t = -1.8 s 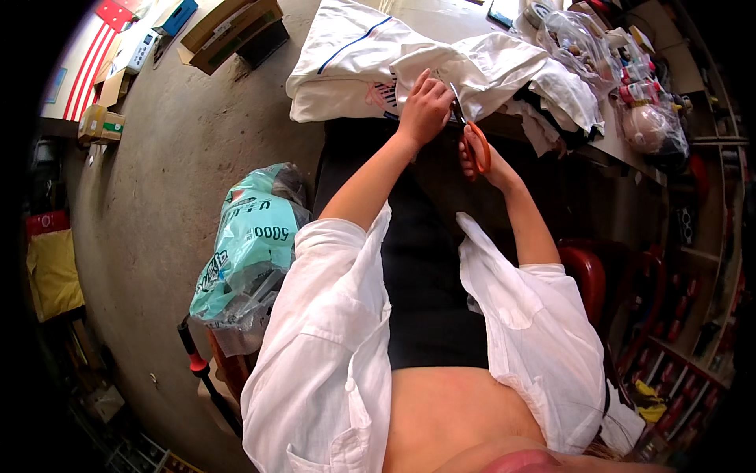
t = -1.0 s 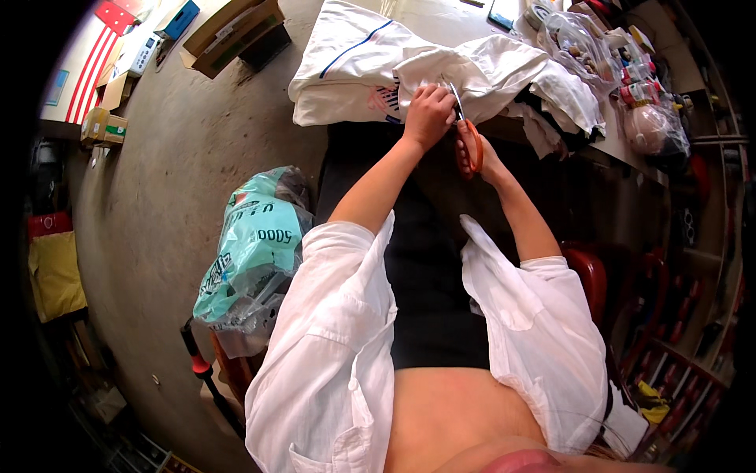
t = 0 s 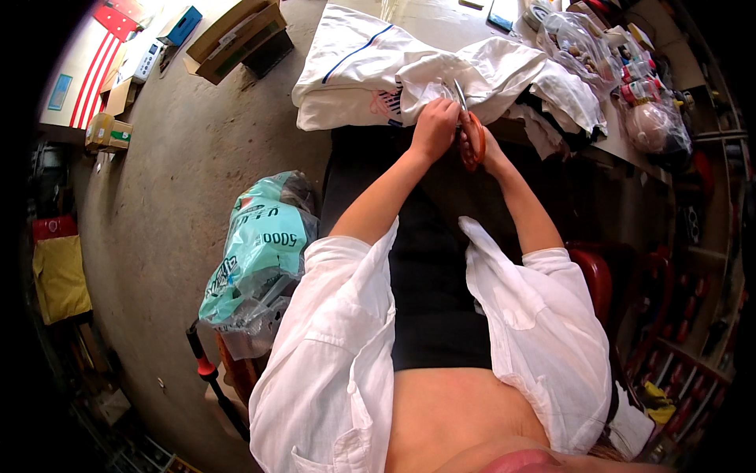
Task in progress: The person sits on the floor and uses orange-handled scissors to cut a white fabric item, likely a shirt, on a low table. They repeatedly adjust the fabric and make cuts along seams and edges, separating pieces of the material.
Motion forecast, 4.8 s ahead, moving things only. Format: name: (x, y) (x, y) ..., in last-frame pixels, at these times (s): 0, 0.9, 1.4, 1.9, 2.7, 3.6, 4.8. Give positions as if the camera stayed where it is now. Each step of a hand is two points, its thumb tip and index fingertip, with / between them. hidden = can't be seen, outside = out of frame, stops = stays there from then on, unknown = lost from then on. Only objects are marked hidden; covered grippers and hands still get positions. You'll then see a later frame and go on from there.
orange-handled scissors: (469, 127) (485, 131) (471, 126) (470, 123) (465, 126) (463, 107) (451, 102)
left hand: (453, 118)/(454, 115) (449, 101)/(447, 95) (443, 100)/(446, 93) (442, 104)/(447, 101) (439, 107)/(444, 102) (442, 112)/(444, 106) (442, 87)/(438, 81)
right hand: (463, 115)/(464, 138) (485, 121)/(473, 144) (468, 113)/(458, 143) (463, 109)/(461, 136) (463, 108)/(451, 136) (462, 93)/(450, 120) (449, 90)/(431, 106)

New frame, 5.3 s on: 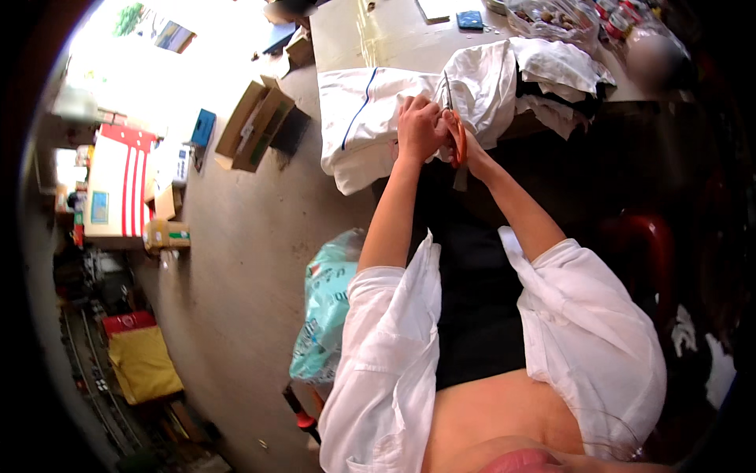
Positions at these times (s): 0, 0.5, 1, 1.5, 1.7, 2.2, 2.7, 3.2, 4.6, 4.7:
orange-handled scissors: (454, 124) (445, 134) (442, 134) (441, 126) (440, 124) (450, 127) (442, 120) (442, 120) (516, 81) (521, 72)
white shirt with blue stripe and print: (376, 118) (364, 119) (362, 119) (359, 119) (355, 120) (358, 119) (358, 120) (358, 120) (379, 126) (379, 126)
left hand: (442, 117)/(434, 118) (427, 90)/(425, 89) (410, 76)/(408, 85) (421, 92)/(425, 94) (419, 99)/(425, 98) (419, 99)/(425, 97) (420, 98)/(423, 99) (421, 95)/(423, 101) (490, 123)/(495, 119) (499, 136)/(505, 131)
right hand: (447, 110)/(437, 131) (432, 132)/(435, 147) (429, 130)/(429, 143) (427, 128)/(433, 130) (427, 132)/(437, 124) (445, 131)/(459, 137) (432, 128)/(459, 114) (439, 124)/(455, 128) (492, 76)/(503, 88) (496, 73)/(506, 80)

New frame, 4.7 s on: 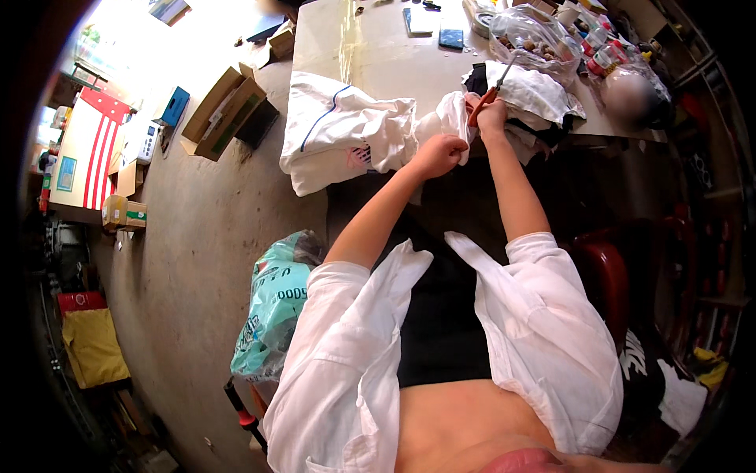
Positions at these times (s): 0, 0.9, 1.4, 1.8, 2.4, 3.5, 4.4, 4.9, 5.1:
orange-handled scissors: (489, 96) (555, 54) (494, 68) (370, 124) (410, 165) (392, 178) (398, 171) (396, 170) (400, 176)
plain white fabric piece: (446, 118) (476, 134) (339, 168) (269, 123) (320, 111) (327, 116) (323, 119) (331, 117) (334, 121)
left hand: (456, 155)/(463, 150) (424, 102)/(402, 75) (296, 149)/(296, 148) (259, 41)/(250, 46) (345, 113)/(351, 118) (328, 116)/(329, 121) (337, 144)/(341, 148) (373, 118)/(382, 122) (381, 139)/(387, 145)
right hand: (464, 94)/(473, 102) (526, 53)/(532, 45) (460, 78)/(470, 72) (343, 127)/(349, 125) (392, 166)/(398, 170) (399, 162)/(381, 186) (409, 153)/(386, 177) (408, 150)/(384, 177) (410, 156)/(385, 183)

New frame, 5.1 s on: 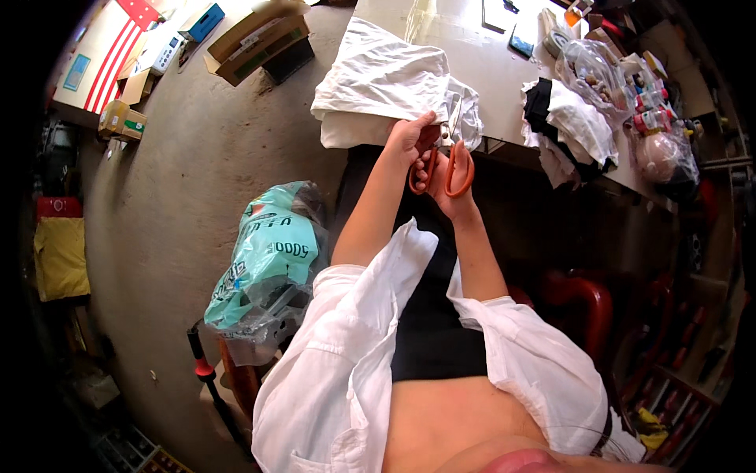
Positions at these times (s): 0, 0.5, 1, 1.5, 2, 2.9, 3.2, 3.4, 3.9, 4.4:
orange-handled scissors: (446, 157) (426, 168) (426, 174) (436, 168) (435, 171) (450, 173) (463, 173) (463, 169) (449, 169) (473, 164)
plain white fabric piece: (390, 78) (393, 86) (397, 89) (402, 93) (399, 95) (414, 102) (414, 106) (416, 109) (415, 105) (431, 120)
left hand: (431, 113)/(434, 121) (414, 126)/(419, 135) (409, 132)/(414, 139) (420, 139)/(418, 150) (406, 136)/(409, 142) (423, 153)/(431, 163) (429, 168)/(431, 162) (420, 161)/(423, 148) (409, 146)/(416, 150) (418, 175)/(425, 158)
right hand: (464, 142)/(428, 159) (424, 156)/(411, 171) (437, 158)/(414, 182) (456, 152)/(422, 172) (449, 151)/(426, 175) (462, 151)/(437, 171) (481, 151)/(430, 152) (480, 149)/(451, 172) (473, 158)/(422, 164) (488, 149)/(458, 164)

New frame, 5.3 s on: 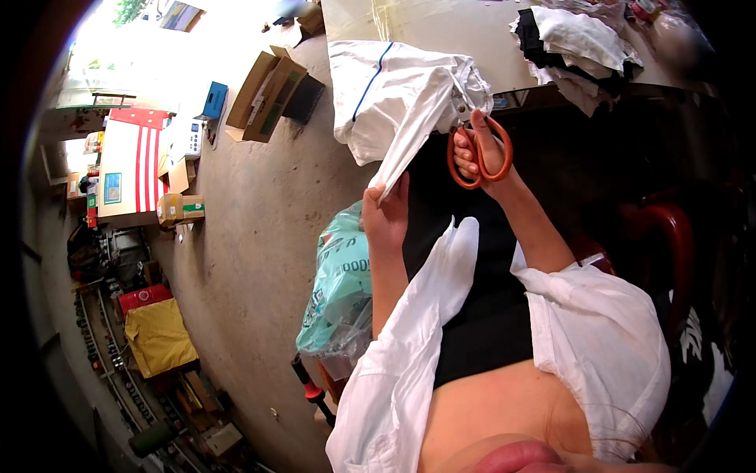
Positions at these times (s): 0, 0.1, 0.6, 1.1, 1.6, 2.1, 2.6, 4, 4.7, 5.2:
orange-handled scissors: (474, 137) (470, 130) (438, 81) (455, 150) (454, 139) (459, 139) (447, 153) (454, 150) (461, 149) (461, 150)
plain white fabric piece: (416, 112) (409, 109) (351, 27) (388, 91) (396, 90) (402, 90) (394, 86) (406, 93) (406, 96) (409, 102)
left hand: (379, 188)/(388, 164) (369, 173)/(378, 150) (304, 85)/(314, 74) (420, 112)/(434, 111) (434, 117)/(436, 137) (429, 124)/(439, 127) (414, 107)/(429, 108) (435, 125)/(435, 133) (422, 140)/(420, 136) (426, 146)/(433, 149)
right hand: (480, 109)/(468, 145) (474, 105)/(461, 138) (443, 62)/(430, 95) (461, 136)/(449, 161) (456, 124)/(442, 144) (462, 115)/(454, 144) (445, 137)/(442, 164) (453, 134)/(439, 159) (464, 123)/(455, 157) (467, 124)/(441, 160)

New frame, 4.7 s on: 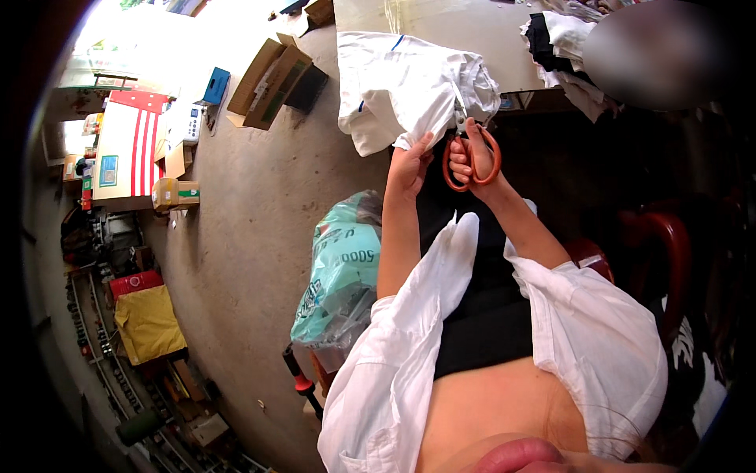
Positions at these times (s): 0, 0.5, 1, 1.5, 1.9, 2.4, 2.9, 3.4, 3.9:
orange-handled scissors: (468, 144) (468, 146) (474, 131) (438, 73) (462, 131) (452, 131) (474, 112) (478, 112) (487, 116)
plain white fabric piece: (416, 89) (419, 94) (423, 92) (371, 48) (411, 75) (406, 71) (418, 76) (425, 82) (434, 98)
left hand: (429, 134)/(427, 130) (433, 140)/(440, 143) (416, 127)/(417, 118) (370, 75)/(364, 71) (436, 125)/(419, 107) (425, 111)/(430, 98) (440, 125)/(446, 110) (435, 124)/(442, 106) (438, 151)/(450, 133)
right hand: (473, 119)/(461, 152) (476, 120)/(447, 154) (488, 100)/(464, 133) (449, 55)/(420, 91) (467, 115)/(451, 139) (469, 112)/(437, 138) (485, 90)/(450, 108) (486, 92)/(446, 114) (492, 93)/(464, 103)

